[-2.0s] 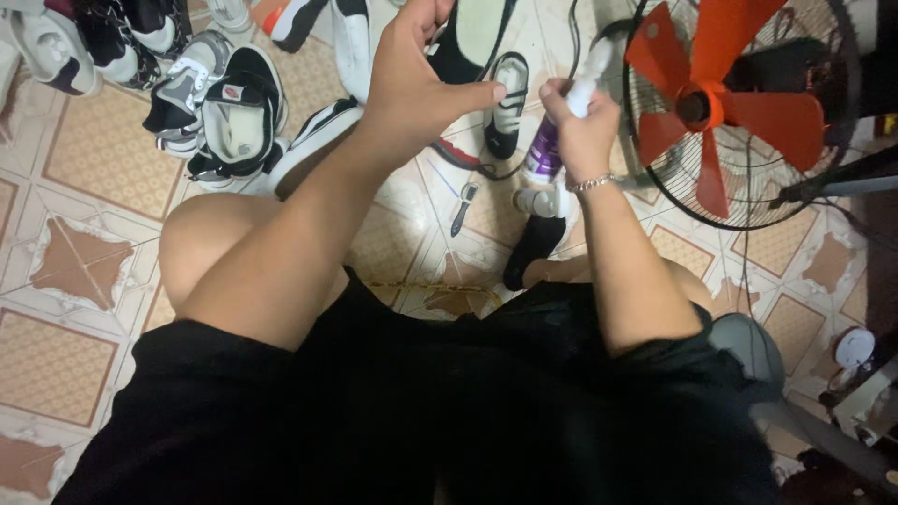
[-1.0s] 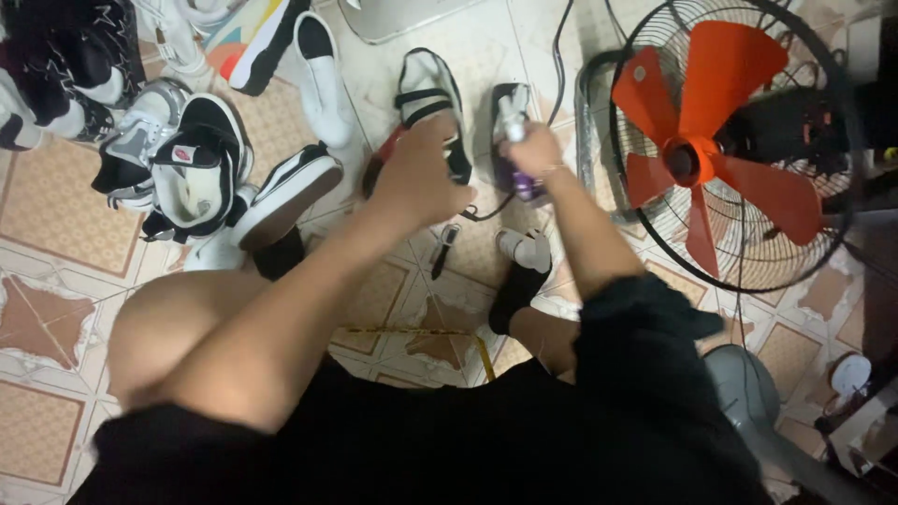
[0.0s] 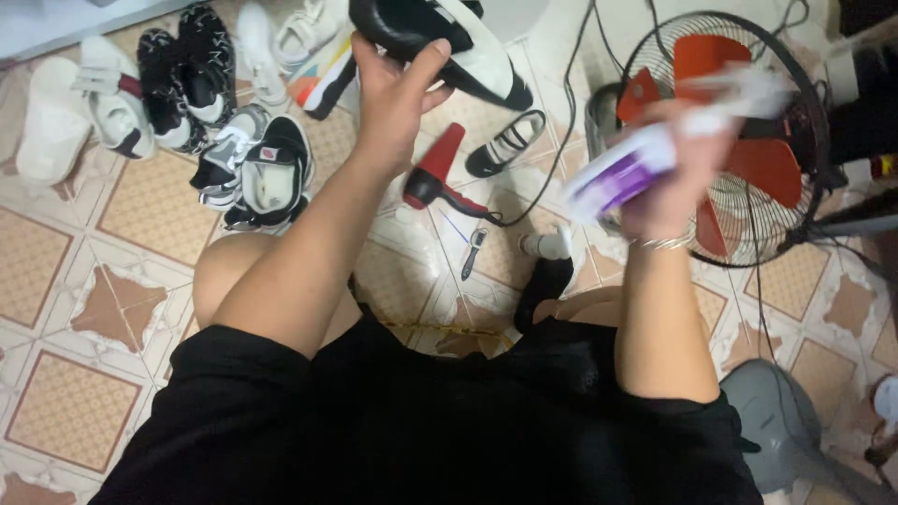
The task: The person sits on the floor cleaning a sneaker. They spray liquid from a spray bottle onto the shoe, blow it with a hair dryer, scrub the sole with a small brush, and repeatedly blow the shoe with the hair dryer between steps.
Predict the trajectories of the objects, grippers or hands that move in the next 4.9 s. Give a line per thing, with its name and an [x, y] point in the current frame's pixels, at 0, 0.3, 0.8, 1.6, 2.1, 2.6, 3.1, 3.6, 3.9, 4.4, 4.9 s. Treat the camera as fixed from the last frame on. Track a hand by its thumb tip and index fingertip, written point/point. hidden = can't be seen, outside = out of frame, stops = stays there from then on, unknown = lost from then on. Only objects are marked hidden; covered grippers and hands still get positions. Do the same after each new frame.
black and white strap sneaker: [446, 45] [441, 43] [457, 53] [457, 59] [469, 80] [478, 89] [471, 77] [463, 61] [465, 65] [446, 57] [405, 54]
white spray bottle with purple label: [638, 161] [540, 187] [523, 185] [531, 189] [529, 187] [527, 188] [532, 189] [537, 190] [535, 190] [529, 200] [548, 175]
left hand: [439, 48]/[398, 18] [422, 56]/[403, 20] [442, 68]/[420, 32] [433, 69]/[440, 50] [474, 103]/[446, 47] [491, 123]/[453, 53] [468, 97]/[442, 43] [429, 62]/[433, 44] [430, 67]/[437, 55] [402, 50]/[414, 39] unknown
right hand: [665, 128]/[676, 108] [539, 147]/[544, 115] [505, 149]/[519, 121] [518, 149]/[531, 128] [508, 155]/[525, 119] [504, 152]/[519, 132] [508, 154]/[525, 125] [518, 155]/[536, 125] [516, 156]/[534, 127] [497, 175]/[513, 150] [537, 167]/[562, 155]

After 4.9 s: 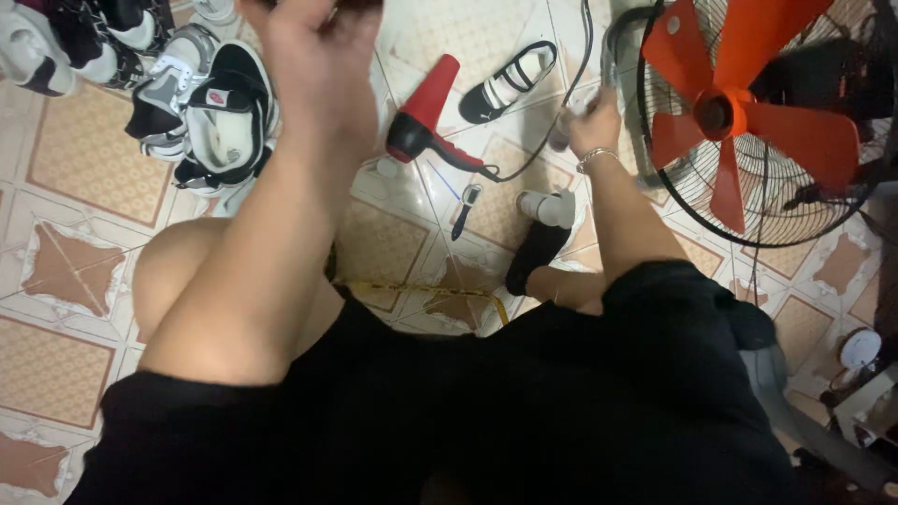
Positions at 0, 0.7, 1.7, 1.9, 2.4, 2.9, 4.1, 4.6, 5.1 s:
white spray bottle with purple label: [572, 119] [547, 88] stops
red and black hair dryer: [422, 112] [402, 55] [811, 172] [867, 177] outside outside outside outside outside
right hand: [561, 110]/[592, 96] [429, 143]/[438, 117] [654, 114]/[669, 106] [674, 113]/[677, 112] [697, 140]/[682, 146] [699, 143]/[693, 134] [701, 155]/[710, 131] [719, 174]/[708, 140] [728, 180]/[725, 140]

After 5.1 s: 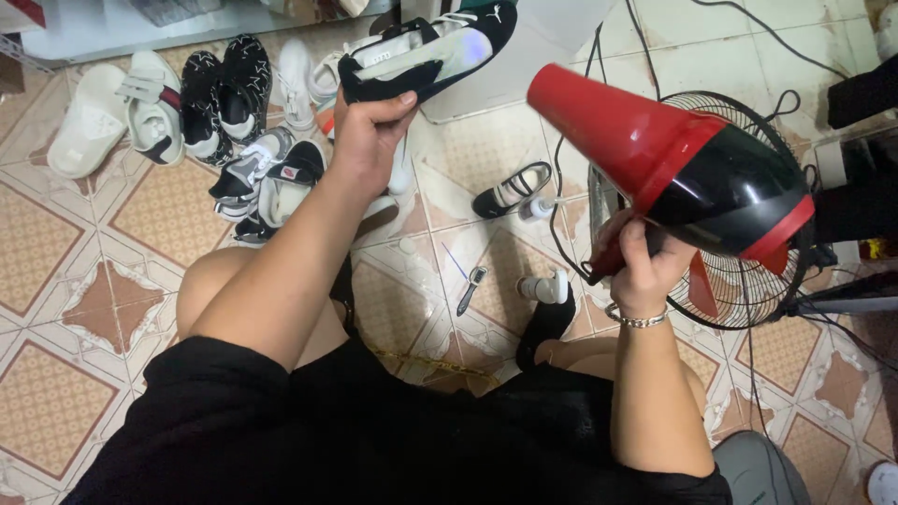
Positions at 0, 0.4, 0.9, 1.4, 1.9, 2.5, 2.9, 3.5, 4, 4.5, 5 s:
black and white strap sneaker: [428, 56] [431, 54] [431, 52] [431, 55] [433, 54] [440, 58] [447, 59] [449, 63] [454, 68] [463, 74] [466, 77]
red and black hair dryer: [681, 166] [681, 167] [681, 171] [676, 170] [670, 168] [668, 171] [672, 168] [672, 171] [662, 180] [652, 184] [645, 186]
left hand: [404, 102]/[384, 64] [407, 104]/[383, 61] [405, 105]/[383, 61] [408, 107]/[385, 62] [407, 106]/[386, 61] [414, 109]/[388, 60] [419, 112]/[397, 64] [423, 114]/[401, 68] [427, 117]/[403, 68] [436, 123]/[413, 72] [441, 125]/[417, 73]
right hand: [635, 223]/[635, 203] [641, 222]/[631, 209] [637, 229]/[631, 215] [628, 226]/[628, 209] [623, 226]/[624, 211] [621, 229]/[621, 209] [622, 227]/[620, 211] [626, 229]/[622, 212] [617, 238]/[616, 219] [609, 242]/[606, 225] [606, 247]/[596, 231]

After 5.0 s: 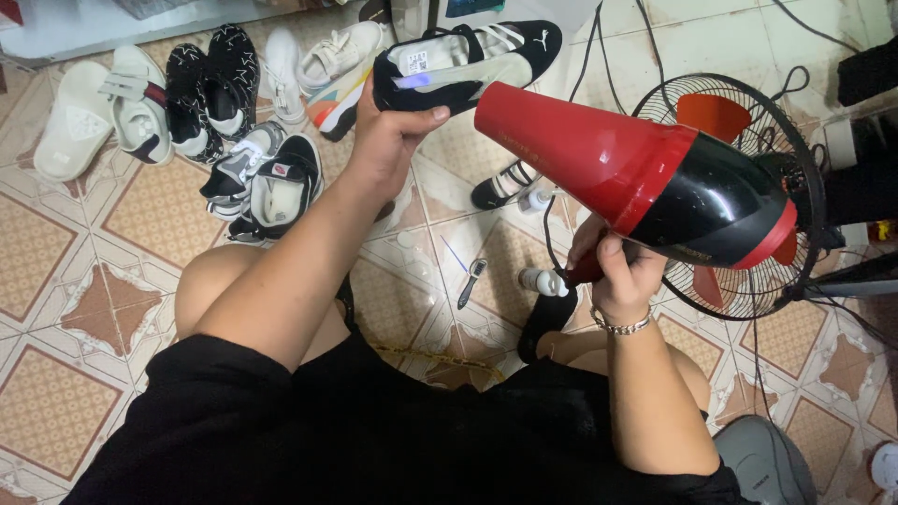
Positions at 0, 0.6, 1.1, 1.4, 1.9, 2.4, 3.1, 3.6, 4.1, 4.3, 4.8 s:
black and white strap sneaker: [466, 66] [465, 67] [455, 59] [452, 55] [447, 51] [442, 48] [439, 49] [440, 50] stops
red and black hair dryer: [651, 178] [657, 172] [692, 156] [694, 157] [698, 160] [709, 159] [708, 156] [711, 155] [696, 158] stops
left hand: [440, 116]/[415, 62] [437, 117]/[414, 63] [426, 108]/[403, 60] [422, 104]/[399, 62] [417, 101]/[396, 59] [413, 98]/[391, 53] [409, 98]/[386, 51] [411, 99]/[390, 55] [413, 100]/[395, 61] stops
right hand: [610, 241]/[600, 225] [615, 236]/[608, 216] [643, 222]/[622, 231] [645, 224]/[624, 229] [646, 227]/[639, 215] [656, 225]/[635, 231] [654, 221]/[648, 212] [653, 224]/[646, 217] [645, 224]/[645, 210] [652, 220]/[647, 211] [646, 220]/[631, 223]

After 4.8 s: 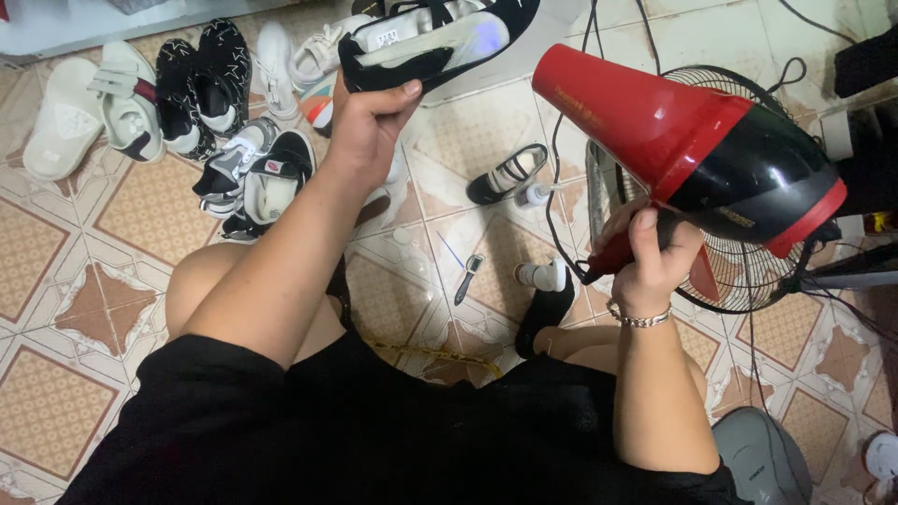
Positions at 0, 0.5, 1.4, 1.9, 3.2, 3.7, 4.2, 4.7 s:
black and white strap sneaker: [438, 42] [438, 44] [444, 47] [451, 49] [445, 51] [397, 56] [392, 74] [399, 90]
red and black hair dryer: [699, 146] [696, 146] [687, 148] [684, 144] [685, 146] [656, 155] [622, 172] [595, 174]
left hand: [407, 92]/[387, 50] [409, 93]/[388, 47] [417, 103]/[388, 47] [422, 107]/[393, 49] [412, 98]/[392, 56] [346, 13]/[330, 7] [323, 6]/[340, 37] [340, 30]/[348, 48]
right hand: [645, 213]/[630, 216] [645, 209]/[627, 222] [639, 211]/[615, 227] [636, 215]/[617, 223] [638, 212]/[612, 232] [614, 218]/[609, 208] [587, 229]/[598, 212] [569, 231]/[577, 219]

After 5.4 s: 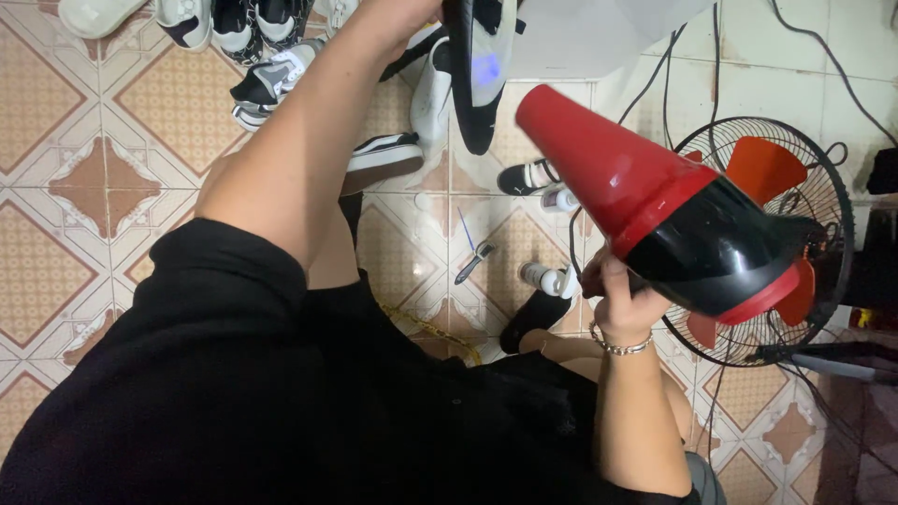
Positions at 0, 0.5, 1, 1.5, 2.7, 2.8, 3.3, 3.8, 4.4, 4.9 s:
black and white strap sneaker: [480, 70] [481, 73] [498, 67] hidden [535, 30] [536, 31] [537, 25] [542, 25] stops
red and black hair dryer: [666, 210] [659, 211] [680, 212] [675, 217] [676, 219] [678, 219] [692, 218] [707, 218] stops
right hand: [610, 255]/[622, 241] [609, 257]/[620, 247] [619, 260]/[640, 242] [616, 262]/[617, 256] [614, 264]/[622, 257] [616, 261]/[625, 254] [625, 262]/[631, 252] [633, 260]/[644, 252] stops

